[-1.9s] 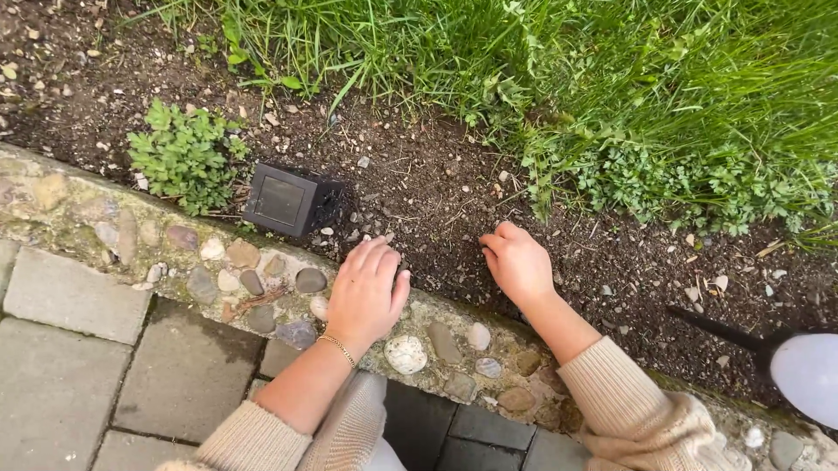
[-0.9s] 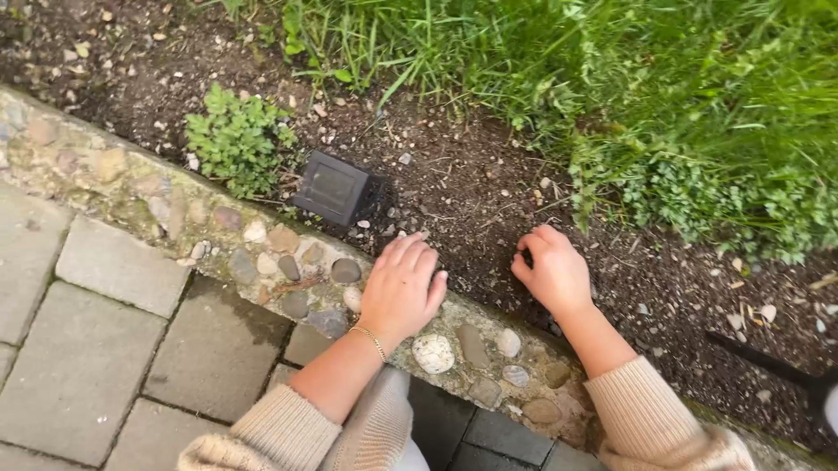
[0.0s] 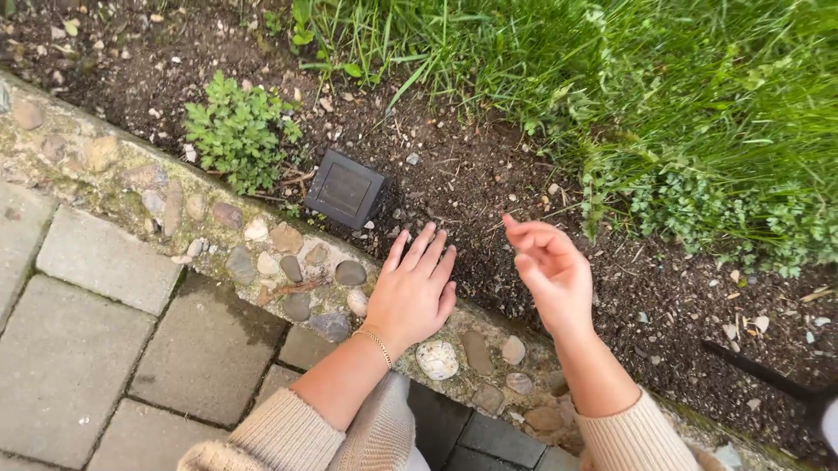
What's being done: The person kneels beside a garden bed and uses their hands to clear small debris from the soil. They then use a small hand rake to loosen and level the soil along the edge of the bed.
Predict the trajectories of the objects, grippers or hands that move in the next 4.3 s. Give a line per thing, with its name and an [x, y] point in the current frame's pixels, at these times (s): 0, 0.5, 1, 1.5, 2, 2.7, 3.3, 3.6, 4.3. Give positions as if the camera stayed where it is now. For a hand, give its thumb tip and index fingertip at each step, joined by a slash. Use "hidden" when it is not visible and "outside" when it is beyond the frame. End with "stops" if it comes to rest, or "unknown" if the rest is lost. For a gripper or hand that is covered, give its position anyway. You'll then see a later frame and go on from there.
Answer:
left hand: [453, 280]/[453, 246] [459, 279]/[456, 251] [456, 276]/[451, 251] [452, 276]/[446, 250] [454, 270]/[446, 245] [451, 265]/[440, 256] [451, 280]/[447, 250] [451, 283]/[451, 250] [476, 278]/[486, 256]
right hand: [517, 253]/[515, 247] [522, 317]/[514, 307] [647, 262]/[644, 262] [608, 276]/[616, 283] [600, 272]/[596, 261] [561, 279]/[559, 258] [471, 335]/[480, 289] stops

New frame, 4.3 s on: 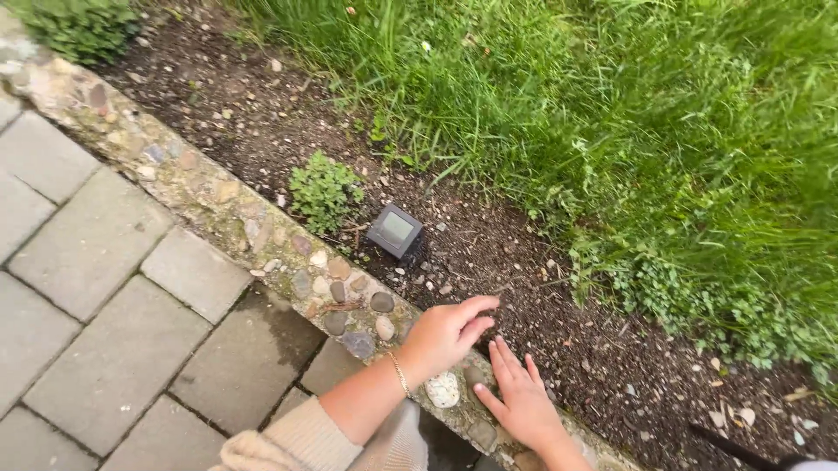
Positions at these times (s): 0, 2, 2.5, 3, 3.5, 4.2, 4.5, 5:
green hand rake with wooden handle: hidden hidden hidden hidden [663, 379] [562, 280] [562, 282] [568, 335]
black hand hoe with red ring: hidden hidden hidden hidden [667, 354] [689, 394] [724, 371] [693, 222]
right hand: [474, 387]/[487, 344] [487, 373]/[500, 338] [486, 382]/[498, 342] [517, 375]/[522, 338] [732, 404]/[723, 352] [734, 420]/[756, 428] [756, 404]/[772, 401] [780, 336]/[775, 310]

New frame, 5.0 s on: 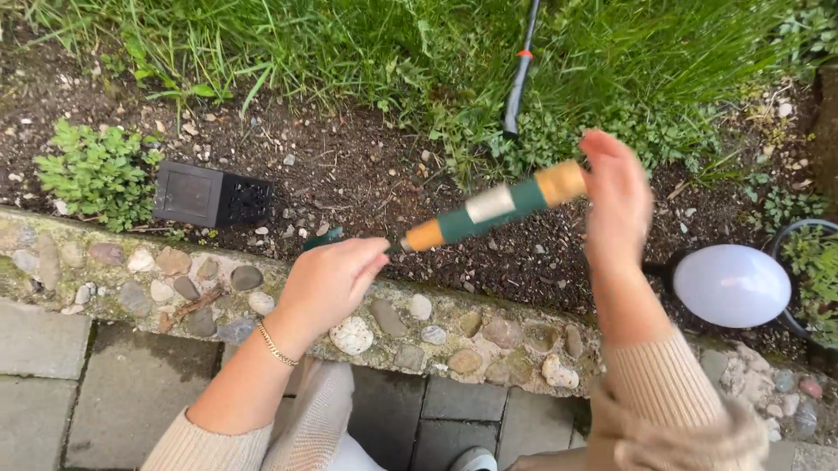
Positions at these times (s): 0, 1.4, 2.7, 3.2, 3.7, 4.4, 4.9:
green hand rake with wooden handle: [424, 237] [477, 255] [436, 231] [436, 232] [422, 232] [486, 266] [483, 261]
left hand: [382, 259]/[384, 255] [348, 253]/[330, 220] stops
right hand: [606, 159]/[600, 132] [502, 290]/[497, 255] [466, 270]/[456, 229] [464, 272]/[453, 225] [455, 275]/[444, 232] [517, 306]/[508, 260] [511, 308]/[500, 259]

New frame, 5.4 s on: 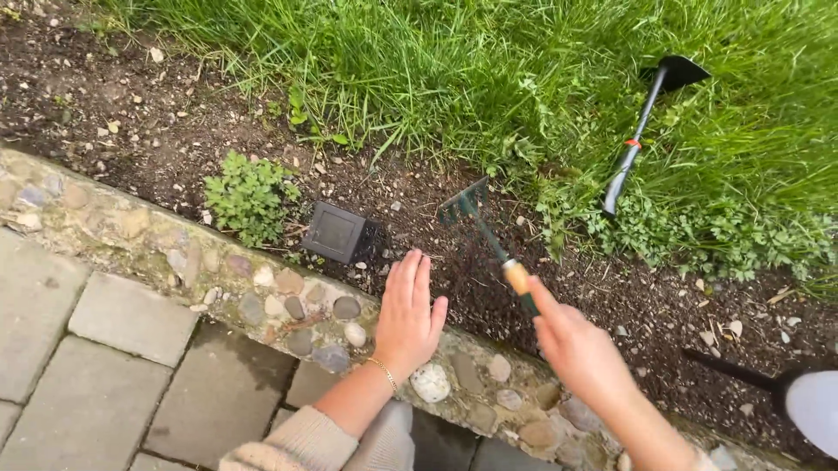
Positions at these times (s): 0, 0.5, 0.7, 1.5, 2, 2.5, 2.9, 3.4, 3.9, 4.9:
green hand rake with wooden handle: [516, 276] [515, 288] [494, 269] [489, 271] [539, 311] [581, 351] [627, 365] [652, 324] [615, 337] [594, 316]
right hand: [540, 330]/[535, 285] [539, 326]/[530, 287] [519, 314]/[509, 272] [513, 304]/[507, 264] [567, 354]/[556, 306] [613, 399]/[601, 349] [655, 415]/[643, 364] [667, 383]/[661, 339] [638, 387]/[630, 340] [614, 367]/[612, 319]

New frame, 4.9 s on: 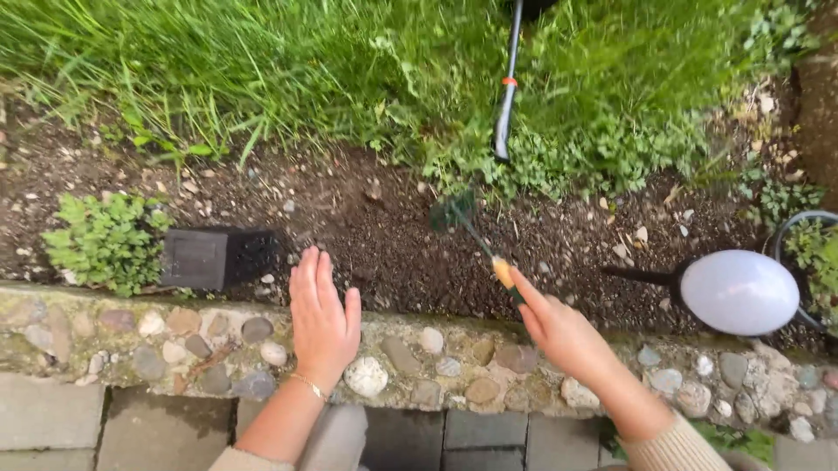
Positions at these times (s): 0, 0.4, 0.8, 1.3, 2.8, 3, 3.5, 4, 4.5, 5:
green hand rake with wooden handle: [501, 271] [484, 267] [504, 294] [404, 288] [372, 221] [373, 231] [407, 238] [438, 232] [468, 277] [435, 269]
left hand: [352, 291]/[325, 256] [348, 290]/[320, 257] [341, 293]/[314, 259] [335, 297]/[307, 260] stops
right hand: [528, 314]/[519, 269] [509, 308]/[499, 263] [532, 327]/[513, 285] [442, 320]/[421, 284] [409, 254]/[388, 220] [403, 261]/[385, 230] [437, 262]/[417, 226] [462, 280]/[447, 241] [496, 310]/[484, 272] [469, 304]/[451, 264]

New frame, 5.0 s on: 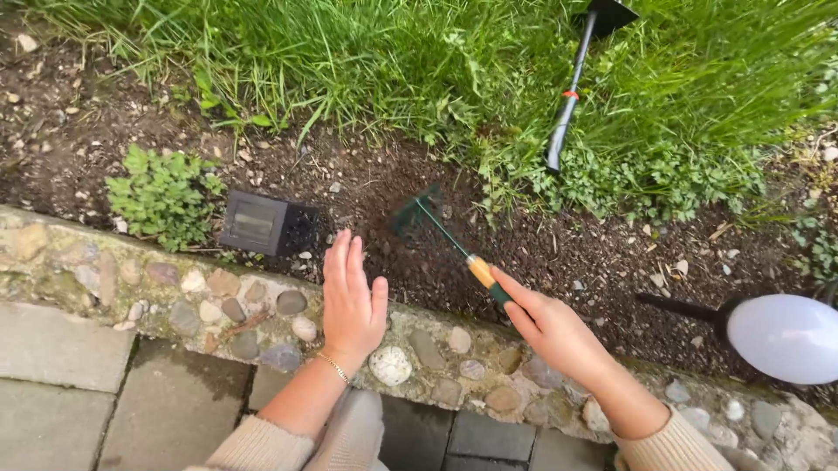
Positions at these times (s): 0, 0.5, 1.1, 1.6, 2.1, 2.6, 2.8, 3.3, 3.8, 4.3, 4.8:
green hand rake with wooden handle: [479, 270] [478, 276] [428, 240] [392, 222] [400, 224] [424, 233] [411, 259] [465, 294] [494, 287] [518, 276] [557, 275]
right hand: [510, 309]/[496, 267] [509, 311]/[495, 268] [457, 280]/[443, 240] [421, 260]/[408, 221] [426, 260]/[412, 223] [452, 263]/[435, 229] [447, 284]/[431, 248] [499, 326]/[479, 287] [524, 331]/[512, 290] [545, 318]/[533, 279] [576, 321]/[566, 280]

